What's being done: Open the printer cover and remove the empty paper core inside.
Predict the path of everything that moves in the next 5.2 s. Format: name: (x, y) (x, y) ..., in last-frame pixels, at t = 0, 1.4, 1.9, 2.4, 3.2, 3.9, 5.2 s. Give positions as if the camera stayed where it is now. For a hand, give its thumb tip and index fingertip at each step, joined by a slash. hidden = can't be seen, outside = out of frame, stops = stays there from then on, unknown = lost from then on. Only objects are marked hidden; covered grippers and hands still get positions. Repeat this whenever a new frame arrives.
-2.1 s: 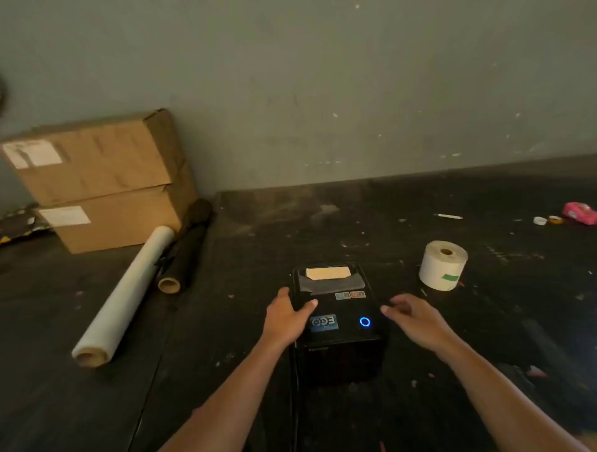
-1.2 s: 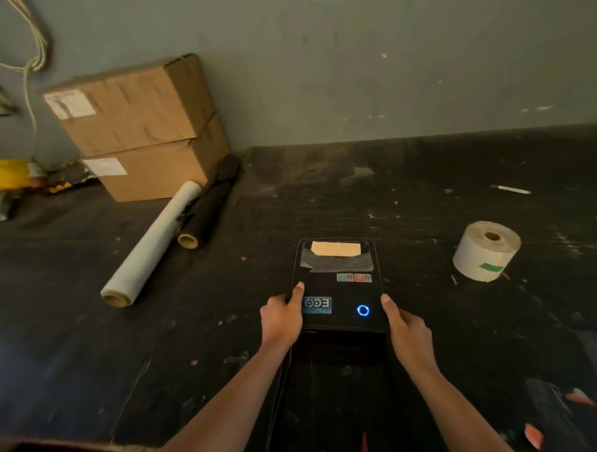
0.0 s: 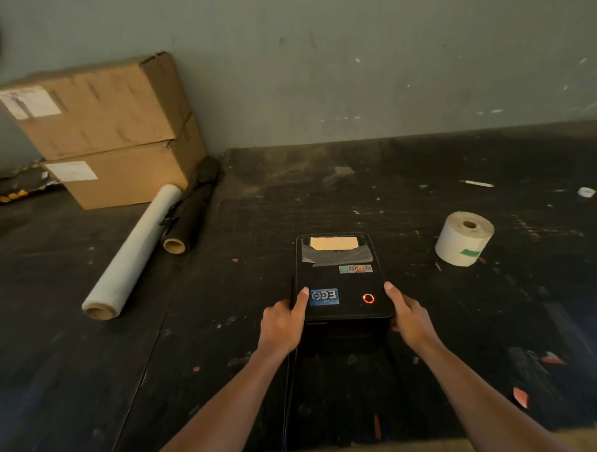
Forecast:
black label printer cover: (341, 278) (339, 265) (340, 237) (331, 201) stops
empty brown cardboard core: hidden hidden (333, 269) (333, 269) (333, 269) (336, 268) (372, 255)
black roll spindle with flange: hidden hidden (360, 269) (360, 269) (360, 269) (359, 268) (398, 256)
black detachable guide plate: hidden hidden hidden (308, 268) (308, 268) (310, 267) (342, 251)
left hand: (305, 288)/(299, 308) (296, 253)/(293, 274) (301, 199)/(293, 224) (305, 181)/(304, 208) (305, 170)/(294, 201) (314, 265)/(315, 264) (345, 240)/(351, 253)
right hand: (385, 280)/(389, 292) (390, 256)/(383, 283) (358, 228)/(384, 219) (353, 180)/(374, 171) (358, 169)/(372, 164) (360, 274)/(366, 258) (401, 254)/(400, 242)

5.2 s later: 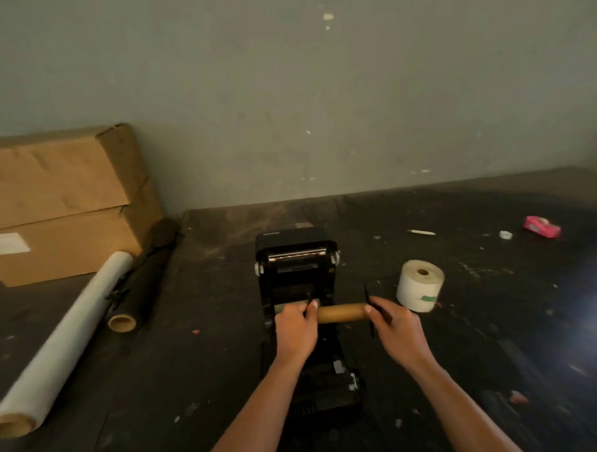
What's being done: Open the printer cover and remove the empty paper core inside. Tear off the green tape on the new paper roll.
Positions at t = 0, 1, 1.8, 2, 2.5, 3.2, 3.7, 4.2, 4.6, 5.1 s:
empty brown cardboard core: (341, 313) (430, 350) (438, 355) (440, 355) (441, 341) (413, 343) (417, 356) (415, 361) stops
black roll spindle with flange: (367, 311) (455, 344) (464, 349) (466, 348) (469, 332) (477, 331) (478, 352) (477, 351) hidden hidden
black detachable guide plate: (312, 312) (412, 353) (388, 348) (389, 356) hidden hidden hidden hidden hidden hidden
green tape strip: (428, 298) (428, 298) (428, 298) (428, 298) (428, 298) (428, 298) (428, 298) (428, 298) (427, 298) (417, 291)
left hand: (314, 300)/(321, 313) (411, 338)/(416, 346) (397, 346)/(388, 350) (399, 349)/(377, 346) (444, 347)/(435, 325) (422, 348)/(416, 344) (430, 360)/(414, 354) (425, 312)/(397, 307) (418, 276)/(407, 283) (409, 275)/(402, 275)
right hand: (369, 310)/(366, 297) (455, 341)/(448, 335) (464, 345)/(456, 342) (466, 344)/(458, 342) (465, 330)/(458, 331) (494, 329)/(489, 326) (494, 344)/(489, 344) (479, 301)/(482, 291) (428, 288)/(418, 267) (427, 269)/(427, 270)

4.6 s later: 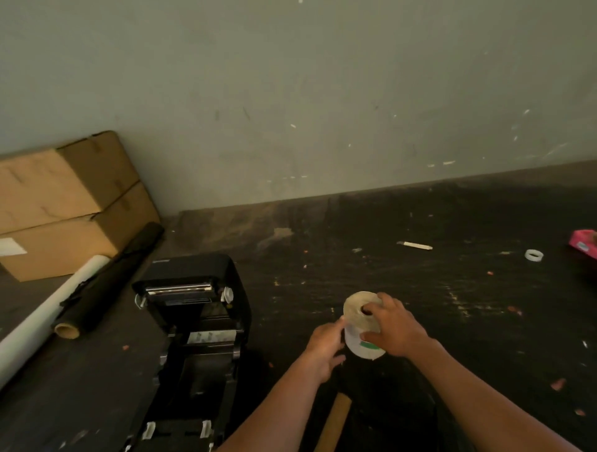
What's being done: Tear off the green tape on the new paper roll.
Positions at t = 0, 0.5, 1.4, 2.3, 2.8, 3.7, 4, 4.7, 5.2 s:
white paper roll: (365, 325) (365, 324) (340, 319) (338, 343) (350, 296) (345, 301) (344, 303) (345, 312) (347, 317)
green tape strip: (369, 345) (361, 332) (348, 308) (348, 332) (352, 295) (350, 302) (351, 306) (352, 316) (354, 324)
left hand: (348, 320)/(342, 324) (343, 314)/(343, 311) (337, 311)/(323, 299) (344, 310)/(346, 301) (315, 268)/(328, 296) (336, 280)/(332, 292) (335, 282)/(327, 293) (338, 290)/(331, 299) (339, 294)/(331, 304)
right hand: (362, 335)/(361, 303) (364, 310)/(374, 309) (361, 312)/(357, 319) (353, 312)/(342, 310) (370, 294)/(367, 285) (357, 293)/(354, 285) (358, 296)/(355, 288) (355, 303)/(353, 288) (352, 312)/(355, 310)

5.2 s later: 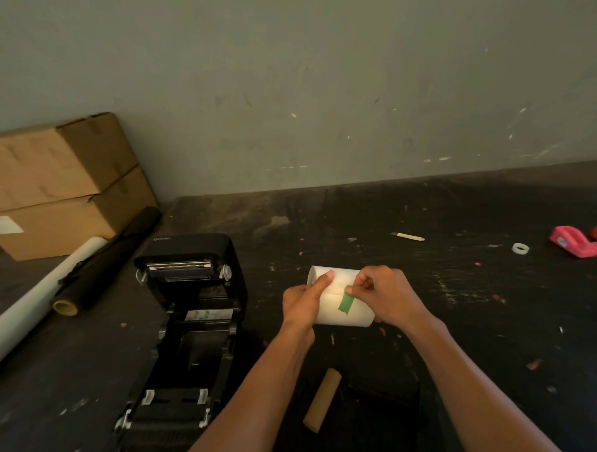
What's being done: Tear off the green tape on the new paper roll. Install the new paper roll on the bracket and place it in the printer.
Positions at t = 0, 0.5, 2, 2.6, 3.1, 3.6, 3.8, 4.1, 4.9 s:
black roll spindle with flange: (382, 399) (382, 399) (382, 399) (382, 399) (389, 407) (392, 374) (388, 349) (386, 350) (399, 343)
white paper roll: (340, 296) (338, 300) (314, 327) (320, 343) (324, 353) (310, 355) (310, 350) (311, 346) (324, 342)
green tape strip: (346, 301) (345, 304) (375, 353) (376, 360) stops
left hand: (333, 274)/(325, 285) (331, 277)/(324, 291) (301, 308)/(288, 316) (308, 327)/(299, 332) (315, 332)/(305, 339) (294, 342)/(294, 340) (287, 342)/(290, 335) (286, 339)/(290, 331) (305, 335)/(306, 328)
right hand: (345, 290)/(348, 288) (348, 298)/(348, 287) (380, 348)/(376, 348) (420, 380)/(441, 390) (413, 400)/(423, 406) (417, 366)/(425, 362) (415, 339)/(424, 331) (414, 338)/(422, 324) (414, 333)/(417, 318)

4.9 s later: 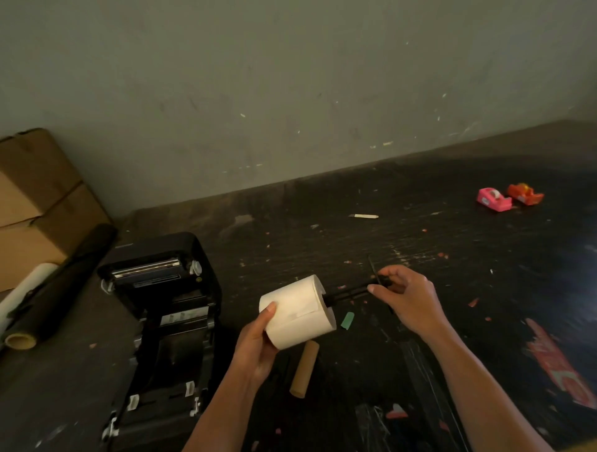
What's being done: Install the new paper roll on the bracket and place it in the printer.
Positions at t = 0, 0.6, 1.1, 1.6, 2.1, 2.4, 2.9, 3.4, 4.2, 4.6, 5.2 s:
black roll spindle with flange: (356, 292) (357, 291) (351, 276) (349, 254) (338, 266) (335, 274) (333, 276) (346, 274) (384, 310) (383, 306) (361, 273)
black detachable guide plate: hidden hidden hidden hidden hidden hidden hidden hidden (281, 371) (269, 354) (268, 291)
white paper roll: (298, 312) (316, 292) (310, 276) (311, 254) (302, 266) (301, 280) (301, 286) (308, 281) (351, 317) (350, 313) (329, 284)
left hand: (279, 308)/(280, 303) (304, 283)/(299, 292) (297, 267)/(292, 274) (302, 252)/(281, 244) (295, 271)/(279, 243) (288, 287)/(280, 263) (291, 295)/(284, 273) (298, 290)/(287, 262) (280, 381)/(268, 367) (274, 356)/(274, 346) (266, 273)/(272, 277)
right hand: (371, 287)/(372, 274) (355, 297)/(358, 282) (361, 275)/(352, 264) (355, 254)/(352, 239) (338, 264)/(336, 250) (333, 272)/(330, 261) (332, 272)/(326, 261) (318, 284)/(336, 258) (360, 314)/(371, 299) (360, 310)/(371, 296) (339, 280)/(346, 268)

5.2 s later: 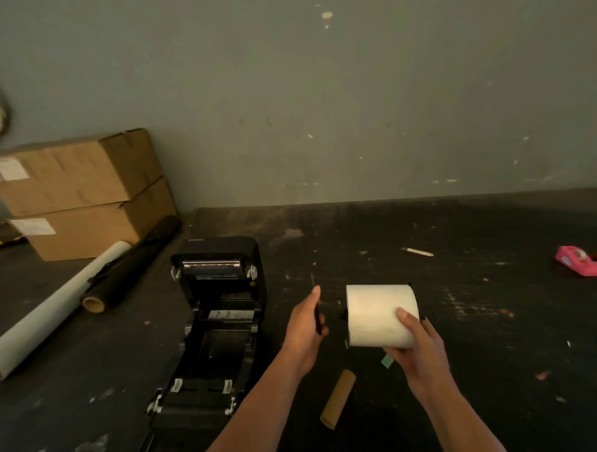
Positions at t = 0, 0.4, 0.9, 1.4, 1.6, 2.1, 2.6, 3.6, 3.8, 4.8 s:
black roll spindle with flange: (417, 312) (411, 293) (407, 296) (398, 294) (395, 293) (358, 296) (287, 288) (230, 308) (232, 312) (240, 329)
black detachable guide plate: (317, 309) (325, 290) (329, 293) hidden hidden hidden hidden hidden hidden hidden
white paper roll: (382, 316) (374, 297) (369, 297) (359, 299) (357, 298) (327, 310) (260, 306) (199, 305) (203, 311) (214, 330)
left hand: (318, 292)/(321, 296) (326, 285)/(339, 287) (326, 288)/(333, 288) (333, 289)/(336, 287) (327, 285)/(331, 284) (310, 295)/(309, 302) (238, 294)/(240, 302) (181, 295)/(191, 283) (187, 300)/(196, 293) (200, 324)/(201, 310)
right hand: (395, 315)/(400, 303) (386, 293)/(391, 286) (381, 293)/(388, 284) (369, 294)/(387, 280) (367, 294)/(385, 277) (331, 308)/(358, 279) (292, 290)/(284, 284) (237, 308)/(237, 297) (239, 311)/(237, 303) (245, 333)/(242, 325)

